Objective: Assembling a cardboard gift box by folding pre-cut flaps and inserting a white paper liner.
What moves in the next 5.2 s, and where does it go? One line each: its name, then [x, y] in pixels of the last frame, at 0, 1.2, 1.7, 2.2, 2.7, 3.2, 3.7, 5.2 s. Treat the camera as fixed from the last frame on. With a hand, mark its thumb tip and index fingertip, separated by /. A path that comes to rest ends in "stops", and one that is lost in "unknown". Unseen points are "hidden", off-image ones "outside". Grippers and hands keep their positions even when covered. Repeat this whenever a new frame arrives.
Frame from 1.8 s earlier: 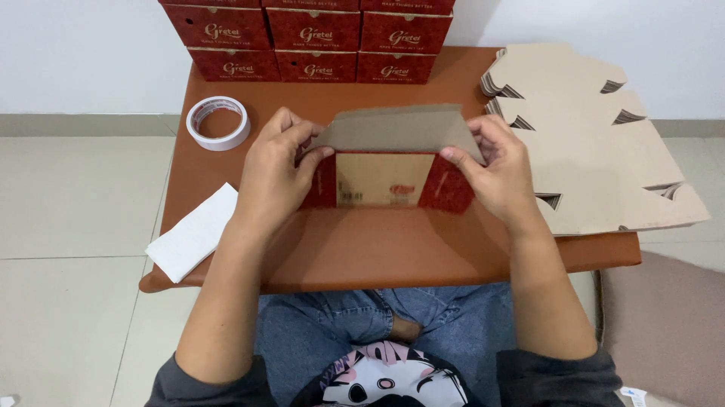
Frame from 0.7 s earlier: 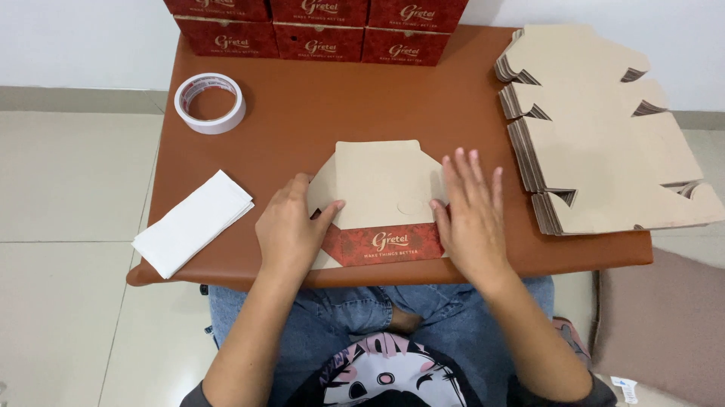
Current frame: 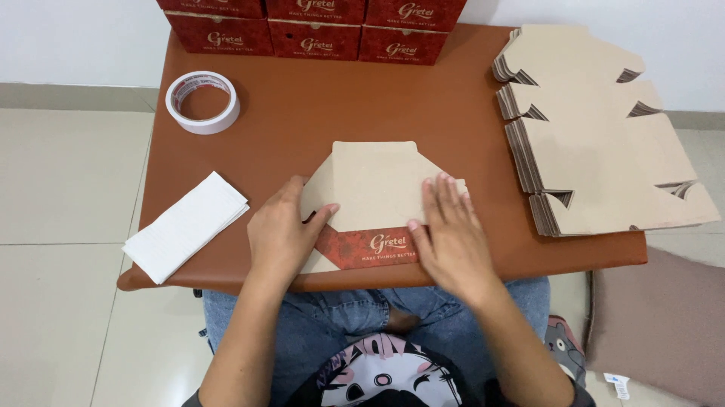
left hand: [331, 212]/[309, 189] [354, 207]/[355, 165] [356, 203]/[352, 162] [399, 229]/[403, 187] [402, 232]/[388, 191] [385, 226]/[325, 177] [380, 255]/[355, 205] [333, 186]/[324, 141]
right hand: [409, 225]/[425, 185] [414, 180]/[392, 161] [428, 195]/[417, 167] [436, 198]/[444, 163] [401, 218]/[410, 180] [401, 248]/[411, 199] [402, 253]/[413, 204] [447, 184]/[440, 166]

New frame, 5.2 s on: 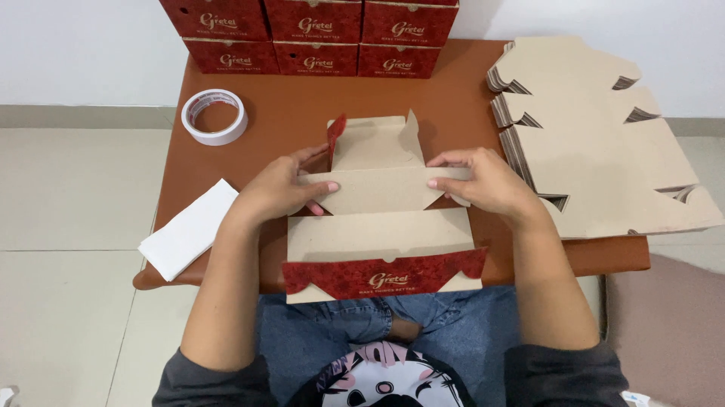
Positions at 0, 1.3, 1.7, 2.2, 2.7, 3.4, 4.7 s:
red and tan foldable cardboard gift box: [379, 213] [373, 214] [380, 215] [376, 210] [378, 204] [377, 202] [373, 185]
left hand: [331, 192]/[325, 151] [323, 209]/[291, 180] [338, 220]/[343, 206] [337, 211]/[348, 195] [343, 211]/[338, 166] [355, 293]/[361, 258] [395, 266]/[391, 210]
right hand: [439, 190]/[433, 174] [409, 211]/[397, 184] [412, 207]/[399, 187] [418, 202]/[402, 190] [477, 219]/[452, 208] [470, 272]/[471, 261] [401, 268]/[407, 224]

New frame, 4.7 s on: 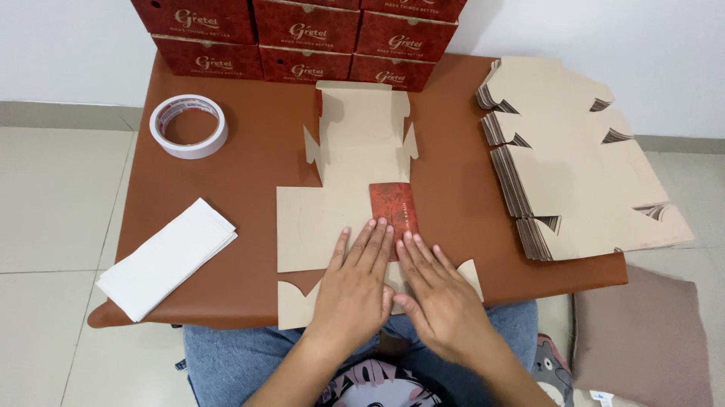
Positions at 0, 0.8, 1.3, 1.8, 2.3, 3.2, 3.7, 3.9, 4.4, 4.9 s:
left hand: [390, 289]/[386, 230] [336, 264]/[277, 231] [362, 277]/[349, 235] [375, 250]/[338, 197] [347, 258]/[336, 182] [406, 313]/[395, 262] [392, 307]/[393, 258] [393, 306]/[393, 258] [318, 329]/[254, 308] [384, 344]/[360, 304]
right hand: [398, 293]/[402, 244] [392, 291]/[397, 243] [391, 287]/[402, 238] [389, 283]/[403, 234] [424, 259]/[444, 205] [413, 329]/[426, 287] [402, 302]/[412, 255] [403, 307]/[413, 265] [455, 286]/[482, 253] [444, 288]/[462, 258]

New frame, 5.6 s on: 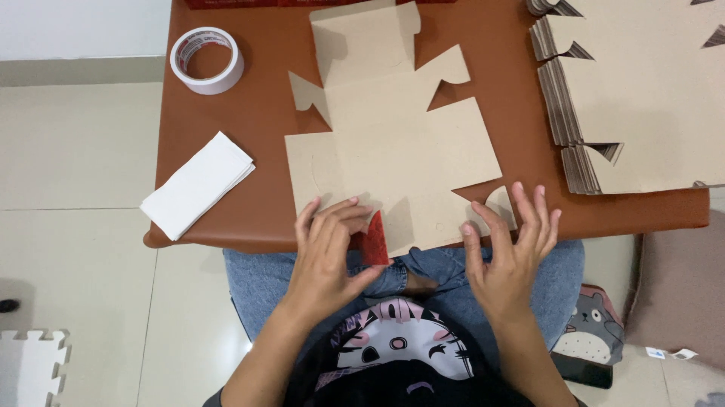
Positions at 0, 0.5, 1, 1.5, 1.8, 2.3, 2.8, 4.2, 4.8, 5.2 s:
red and tan foldable cardboard gift box: [385, 138] [394, 148] [425, 145] [379, 155] [369, 149] [363, 146] [353, 141] [384, 144] [381, 145] [389, 144]
left hand: [386, 265]/[371, 230] [395, 239]/[408, 231] [356, 216]/[368, 196] [366, 200]/[362, 202] [385, 205]/[390, 204] [392, 201]/[397, 205] [381, 208]/[391, 210] [405, 267]/[409, 264] [399, 247]/[395, 240] [377, 231]/[370, 233]
right hand: [465, 223]/[474, 207] [432, 276]/[449, 242] [448, 253]/[447, 248] [463, 248]/[451, 247] [453, 217]/[447, 215] [443, 214]/[434, 211] [478, 168]/[448, 157] [450, 228]/[430, 215] [415, 215]/[414, 206] [417, 207]/[401, 201]

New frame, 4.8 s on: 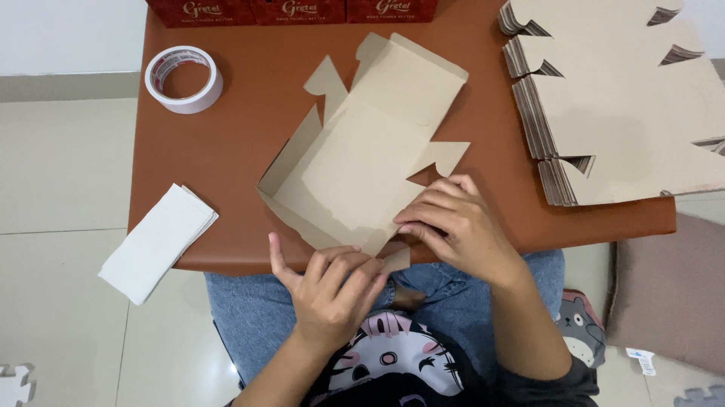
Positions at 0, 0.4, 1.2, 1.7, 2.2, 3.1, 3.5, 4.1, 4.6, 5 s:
red and tan foldable cardboard gift box: [362, 164] [370, 163] [383, 157] [381, 152] [369, 153] stops
left hand: [386, 267]/[381, 260] [363, 251]/[356, 254] [372, 231]/[384, 222] [360, 224]/[363, 213] [360, 223]/[363, 214] [361, 223]/[365, 216] stops
right hand: [400, 233]/[399, 224] [401, 225]/[385, 220] [419, 211]/[377, 204] [493, 199]/[485, 176] [428, 193]/[420, 195] [411, 199]/[405, 209] [407, 199]/[396, 207] [415, 198]/[402, 206] [413, 199]/[402, 209] [413, 203]/[402, 212]

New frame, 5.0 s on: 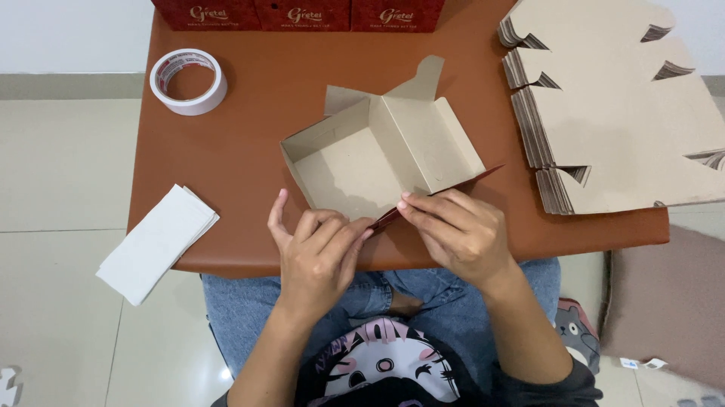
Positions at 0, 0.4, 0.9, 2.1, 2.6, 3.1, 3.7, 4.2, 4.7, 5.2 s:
red and tan foldable cardboard gift box: [372, 157] [363, 162] [368, 166] [391, 155] [382, 156] [383, 154] [387, 156] [393, 164] [410, 161] [374, 167]
left hand: [366, 224]/[370, 220] [386, 244]/[388, 227] [388, 247]/[397, 234] [344, 241]/[367, 221] [362, 211]/[362, 213] [385, 218]/[394, 203] [391, 212]/[409, 189] [346, 207]/[368, 168] [379, 228]/[376, 213] [73, 280]/[25, 289]
right hand: [415, 203]/[404, 212] [402, 225]/[393, 220] [404, 249]/[396, 227] [419, 227]/[419, 224] [419, 226]/[420, 227] [418, 227]/[421, 228] [416, 226]/[419, 224] [420, 246]/[432, 204] [443, 229]/[435, 212] [239, 239]/[225, 225]

